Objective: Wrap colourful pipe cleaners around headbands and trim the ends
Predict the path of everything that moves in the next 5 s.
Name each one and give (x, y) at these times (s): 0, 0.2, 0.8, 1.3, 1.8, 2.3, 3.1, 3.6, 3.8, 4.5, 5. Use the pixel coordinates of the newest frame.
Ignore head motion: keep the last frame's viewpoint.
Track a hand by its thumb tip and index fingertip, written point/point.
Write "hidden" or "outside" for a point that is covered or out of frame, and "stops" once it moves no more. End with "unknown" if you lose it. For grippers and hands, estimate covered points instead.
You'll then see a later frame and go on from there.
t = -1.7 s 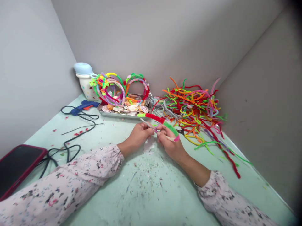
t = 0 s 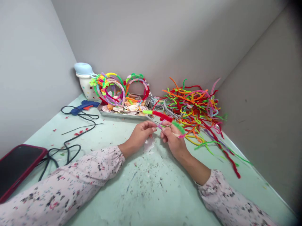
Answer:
headband wrapped in red, green and pink: (166, 117) (173, 110) (172, 113) (164, 119) (159, 122) (160, 122) (161, 119) (164, 117) stops
left hand: (155, 130)/(157, 128) (152, 130)/(155, 121) (153, 127)/(153, 123) (157, 128)/(154, 135) (155, 130)/(153, 137) (156, 129)/(152, 138) (154, 130)/(151, 137) (155, 125)/(154, 135) stops
right hand: (164, 128)/(163, 126) (166, 127)/(166, 124) (166, 128)/(165, 125) (162, 129)/(160, 128) (161, 131)/(159, 130) (160, 131)/(158, 131) (159, 133)/(158, 132) (161, 131)/(159, 128) (161, 131)/(159, 128) (161, 131)/(157, 128) (160, 131)/(156, 129)

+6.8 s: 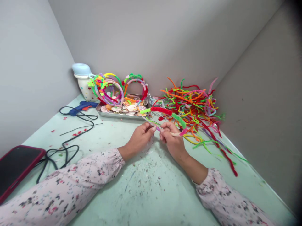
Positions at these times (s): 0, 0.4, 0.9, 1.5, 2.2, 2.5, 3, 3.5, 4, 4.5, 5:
headband wrapped in red, green and pink: (167, 112) (165, 109) (162, 108) (160, 107) (157, 112) (157, 112) (156, 119) (148, 135) (150, 137) (168, 111) (170, 108)
left hand: (156, 128)/(156, 131) (157, 128)/(156, 134) (155, 129)/(154, 135) (156, 128)/(153, 135) (156, 128)/(150, 136) (156, 128)/(150, 135) (157, 129)/(152, 137) (155, 129)/(151, 135) (156, 128)/(151, 136) (154, 131)/(154, 135) (157, 131)/(157, 131)
right hand: (162, 130)/(162, 128) (163, 129)/(163, 128) (162, 130)/(161, 129) (161, 131)/(161, 129) (161, 132)/(159, 130) (160, 131)/(159, 129) (158, 131)/(158, 139) (157, 133)/(155, 136) (158, 133)/(156, 136) (160, 130)/(159, 135) (161, 129)/(159, 135)

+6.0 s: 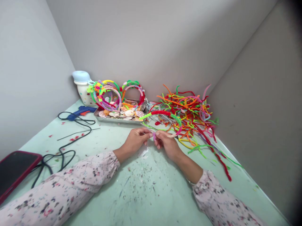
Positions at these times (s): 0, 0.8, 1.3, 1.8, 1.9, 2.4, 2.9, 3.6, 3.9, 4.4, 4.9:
headband wrapped in red, green and pink: (166, 113) (159, 116) (153, 121) (156, 120) (155, 120) (150, 126) (153, 122) (152, 123) (151, 123) (156, 123) (155, 128)
left hand: (154, 134)/(153, 136) (152, 134)/(151, 137) (150, 135)/(149, 138) (151, 134)/(151, 137) (151, 134)/(151, 137) (149, 135)/(145, 140) (152, 133)/(150, 137) (149, 135)/(144, 143) (149, 136)/(143, 142) (151, 132)/(148, 144) (149, 137)/(147, 144)
right hand: (156, 134)/(155, 139) (155, 135)/(153, 140) (154, 136)/(153, 143) (154, 135)/(153, 142) (154, 135)/(153, 142) (152, 138)/(152, 145) (154, 137)/(153, 143) (153, 139)/(152, 146) (153, 140)/(153, 146) (154, 136)/(154, 143) (154, 138)/(154, 145)

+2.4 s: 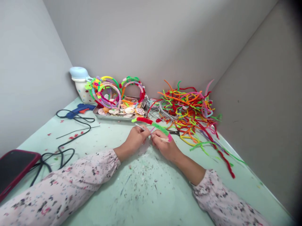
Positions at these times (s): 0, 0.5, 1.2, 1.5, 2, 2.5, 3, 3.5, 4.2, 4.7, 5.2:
headband wrapped in red, green and pink: (151, 122) (155, 119) (153, 120) (152, 120) (158, 120) (156, 124) (158, 120) (157, 125) (154, 125) stops
left hand: (150, 132)/(146, 137) (153, 130)/(151, 134) (150, 132)/(145, 140) (150, 133)/(144, 139) (152, 129)/(149, 141) (150, 134)/(148, 141) (152, 128)/(148, 138) (153, 131)/(152, 133) (152, 131)/(150, 137) (151, 132)/(150, 137) (152, 130)/(148, 139)

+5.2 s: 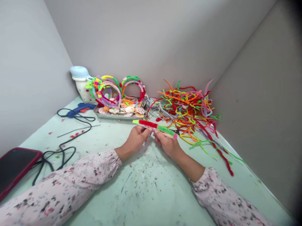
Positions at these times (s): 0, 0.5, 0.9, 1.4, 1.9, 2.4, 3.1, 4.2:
headband wrapped in red, green and pink: (154, 126) (156, 123) (156, 121) (156, 120) (156, 117) (156, 116) (157, 119) (158, 124)

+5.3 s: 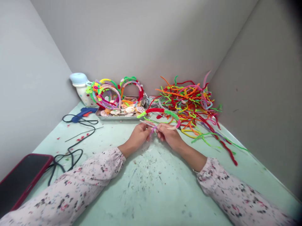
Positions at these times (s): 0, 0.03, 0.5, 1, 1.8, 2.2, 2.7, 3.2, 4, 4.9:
headband wrapped in red, green and pink: (161, 110) (161, 110) (163, 109) (163, 110) (166, 103) (167, 102) (166, 103) (162, 104) (157, 111) (152, 117)
left hand: (155, 128)/(155, 127) (156, 128)/(156, 126) (156, 127)/(157, 126) (156, 127)/(158, 127) (155, 127)/(156, 128) (155, 128)/(157, 127) (155, 128)/(156, 129) (154, 127)/(155, 129) (154, 128)/(153, 131) (153, 129)/(151, 134)

